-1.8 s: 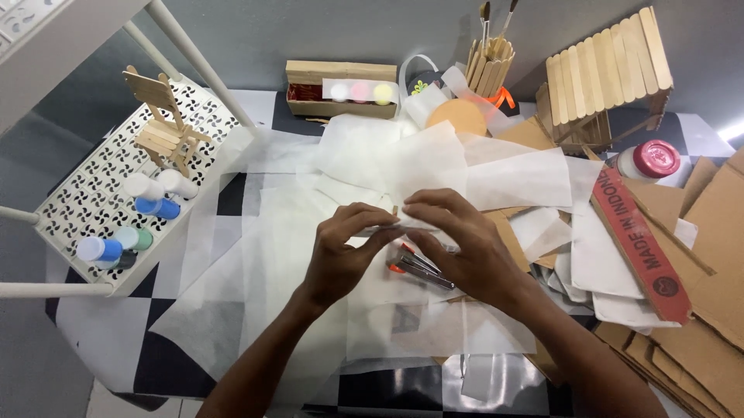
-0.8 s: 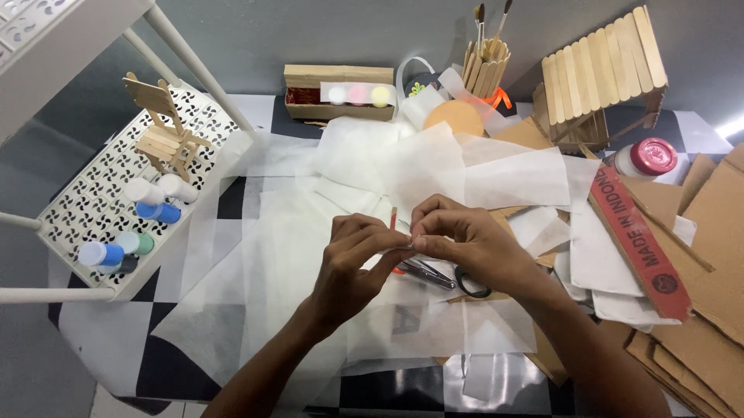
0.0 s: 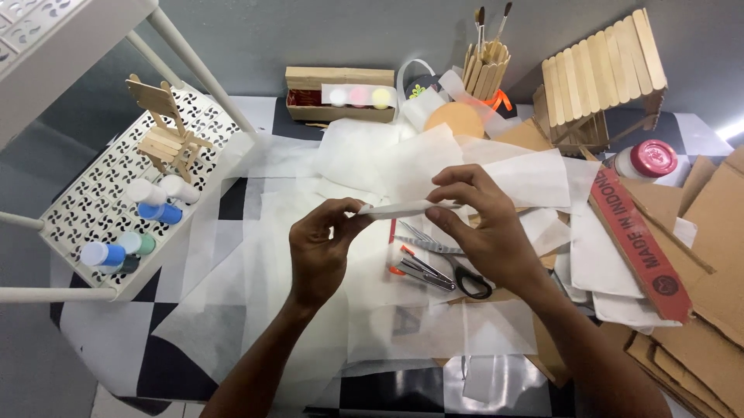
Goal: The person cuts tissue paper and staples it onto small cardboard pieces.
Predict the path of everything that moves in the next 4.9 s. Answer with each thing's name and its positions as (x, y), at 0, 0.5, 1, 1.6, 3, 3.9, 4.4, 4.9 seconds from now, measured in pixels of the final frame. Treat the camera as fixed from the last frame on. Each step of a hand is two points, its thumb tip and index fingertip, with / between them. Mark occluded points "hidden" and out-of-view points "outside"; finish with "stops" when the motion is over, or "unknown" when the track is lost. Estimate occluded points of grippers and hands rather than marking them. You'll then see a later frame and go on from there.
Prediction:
tissue-covered cardboard piece: (401, 209) (392, 192) (395, 186) (412, 177) (412, 175) (413, 172) (412, 181) (374, 202)
left hand: (371, 218)/(367, 211) (359, 209)/(357, 210) (364, 218)/(361, 224) (375, 215)/(368, 214) (383, 221)/(375, 210) (393, 226)/(391, 214) (398, 232)/(402, 220) (420, 253)/(408, 231)
right hand: (427, 211)/(429, 200) (427, 211)/(426, 195) (432, 210)/(440, 180) (447, 214)/(470, 169) (432, 203)/(432, 198) (401, 229)/(407, 222) (400, 235)/(409, 242) (418, 222)/(421, 216)

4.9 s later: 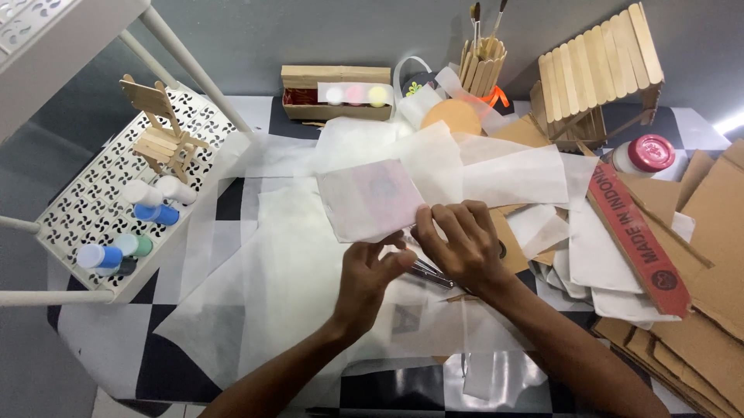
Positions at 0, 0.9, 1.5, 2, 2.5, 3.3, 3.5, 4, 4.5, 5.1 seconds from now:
tissue-covered cardboard piece: (372, 201) (378, 174) (389, 178) (398, 181) (378, 172) (377, 173) (377, 170) (368, 181) (359, 191) (357, 192)
left hand: (419, 251)/(406, 229) (373, 209)/(363, 196) (385, 219)/(376, 204) (378, 220)/(365, 200) (359, 206)/(358, 198) (355, 205)/(353, 193) (355, 206)/(355, 194) (371, 211)/(362, 196) stops
right hand: (416, 220)/(418, 214) (431, 192)/(425, 191) (408, 213)/(408, 212) (410, 211)/(412, 200) (405, 210)/(404, 208) (425, 193)/(429, 185) (422, 196)/(429, 188) (416, 208)/(432, 188) (406, 212)/(422, 194) (403, 220)/(419, 203)

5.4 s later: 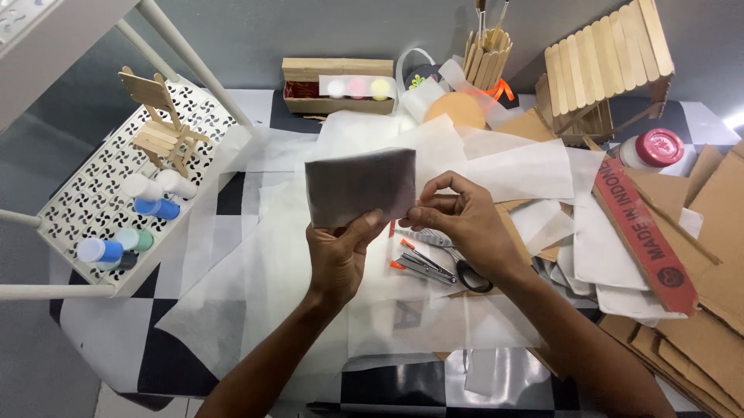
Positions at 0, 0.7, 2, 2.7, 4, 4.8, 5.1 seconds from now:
tissue-covered cardboard piece: (360, 188) (365, 185) (357, 191) (333, 178) (358, 192) (368, 200) (370, 201)
metal stapler with orange tips: (423, 264) (423, 264) (423, 264) (399, 263) (422, 242) (431, 238) (431, 240)
left hand: (376, 213)/(365, 187) (391, 211)/(394, 206) (388, 216)/(378, 197) (366, 205)/(347, 183) (387, 214)/(368, 205) (393, 219)/(376, 215) (394, 220)/(378, 215)
right hand: (406, 215)/(421, 198) (412, 212)/(426, 202) (407, 224)/(424, 193) (398, 281)/(407, 252) (404, 217)/(402, 233) (403, 208)/(406, 234) (404, 213)/(408, 236)

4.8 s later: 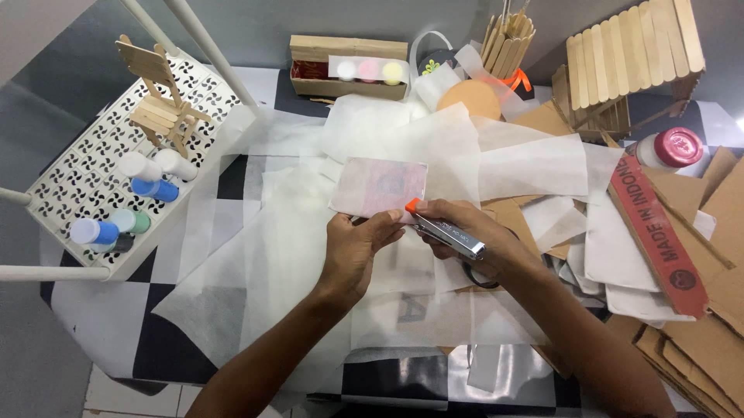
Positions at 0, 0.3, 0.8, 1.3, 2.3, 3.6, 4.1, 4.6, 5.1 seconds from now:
tissue-covered cardboard piece: (379, 189) (381, 191) (382, 189) (350, 165) (398, 161) (406, 165) (376, 142) (391, 133) (404, 158)
metal stapler with orange tips: (444, 231) (443, 233) (444, 238) (420, 244) (429, 265) (429, 265) (422, 246) (426, 254) (442, 220)
left hand: (405, 210)/(385, 205) (406, 211)/(387, 205) (407, 213)/(388, 206) (384, 192)/(363, 178) (374, 182)/(370, 173) (406, 200)/(404, 193) (375, 177)/(373, 171) (392, 165)/(386, 161) (411, 188)/(402, 185)
right hand: (415, 199)/(417, 226) (415, 205)/(419, 228) (418, 214)/(427, 232) (411, 258)/(432, 246) (458, 175)/(455, 182) (416, 202)/(420, 203) (402, 253)/(425, 240) (405, 250)/(415, 240) (418, 188)/(419, 203)

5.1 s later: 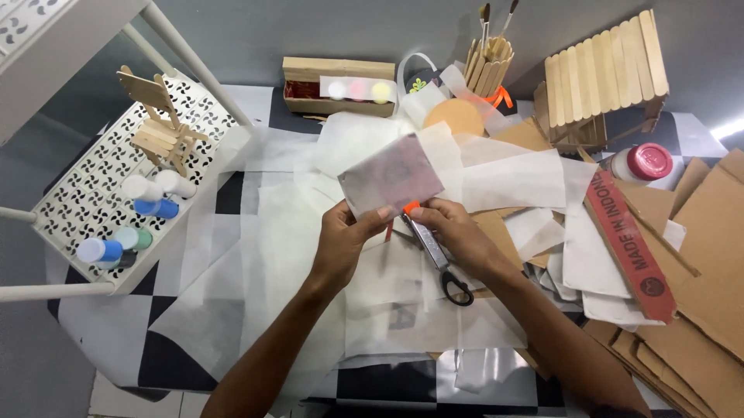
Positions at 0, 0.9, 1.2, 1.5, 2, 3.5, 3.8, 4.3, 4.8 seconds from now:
tissue-covered cardboard piece: (391, 178) (392, 186) (389, 190) (389, 194) (391, 195) (378, 178) (385, 189) (507, 124) (497, 129)
metal stapler with orange tips: (425, 237) (421, 231) (423, 226) (423, 228) (423, 230) (412, 273) (419, 288) stops
left hand: (397, 206)/(390, 202) (395, 213)/(388, 211) (393, 211)/(384, 210) (395, 213)/(386, 210) (397, 215)/(387, 211) (366, 203)/(363, 200) (368, 209)/(365, 207) (379, 232)/(368, 244) (387, 241)/(376, 252)
right hand: (404, 206)/(406, 218) (401, 211)/(409, 226) (401, 206)/(414, 232) (398, 206)/(410, 231) (397, 206)/(409, 233) (386, 254)/(402, 241) (440, 188)/(436, 169) (546, 143)/(556, 125) (535, 147)/(544, 128)

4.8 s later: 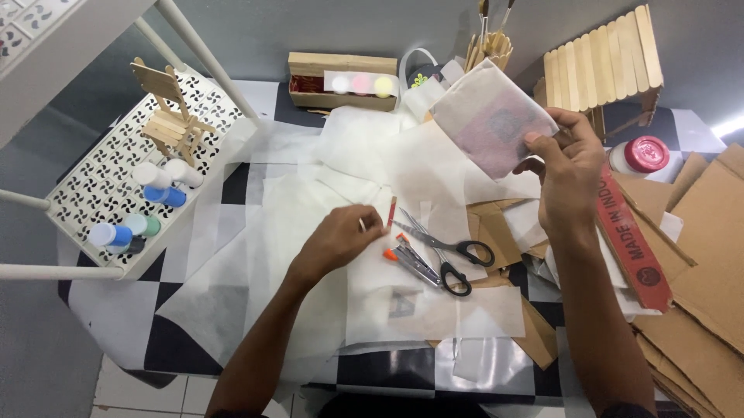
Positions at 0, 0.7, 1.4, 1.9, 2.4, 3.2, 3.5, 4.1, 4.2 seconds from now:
tissue-covered cardboard piece: (494, 118) (478, 121) (534, 106) (485, 124) (424, 174) (389, 187) (384, 193) (384, 203) (386, 201)
white tissue paper sheet: (429, 193) (430, 192) (454, 169) (438, 84) (409, 117) (408, 128) (404, 137) (391, 154) (391, 151)
left hand: (387, 229)/(377, 240) (407, 153)/(399, 146) (443, 114)/(428, 107) (422, 99)/(417, 55) (398, 174)/(406, 159) (361, 181)/(374, 167) (363, 189)/(365, 172) (370, 198)/(369, 185) (369, 198)/(367, 183)
right hand: (531, 134)/(540, 116) (510, 147)/(516, 119) (531, 147)/(543, 131) (506, 163)/(524, 148) (452, 204)/(472, 184) (437, 205)/(428, 200) (430, 211)/(431, 200) (422, 213)/(426, 197) (429, 210)/(430, 200)

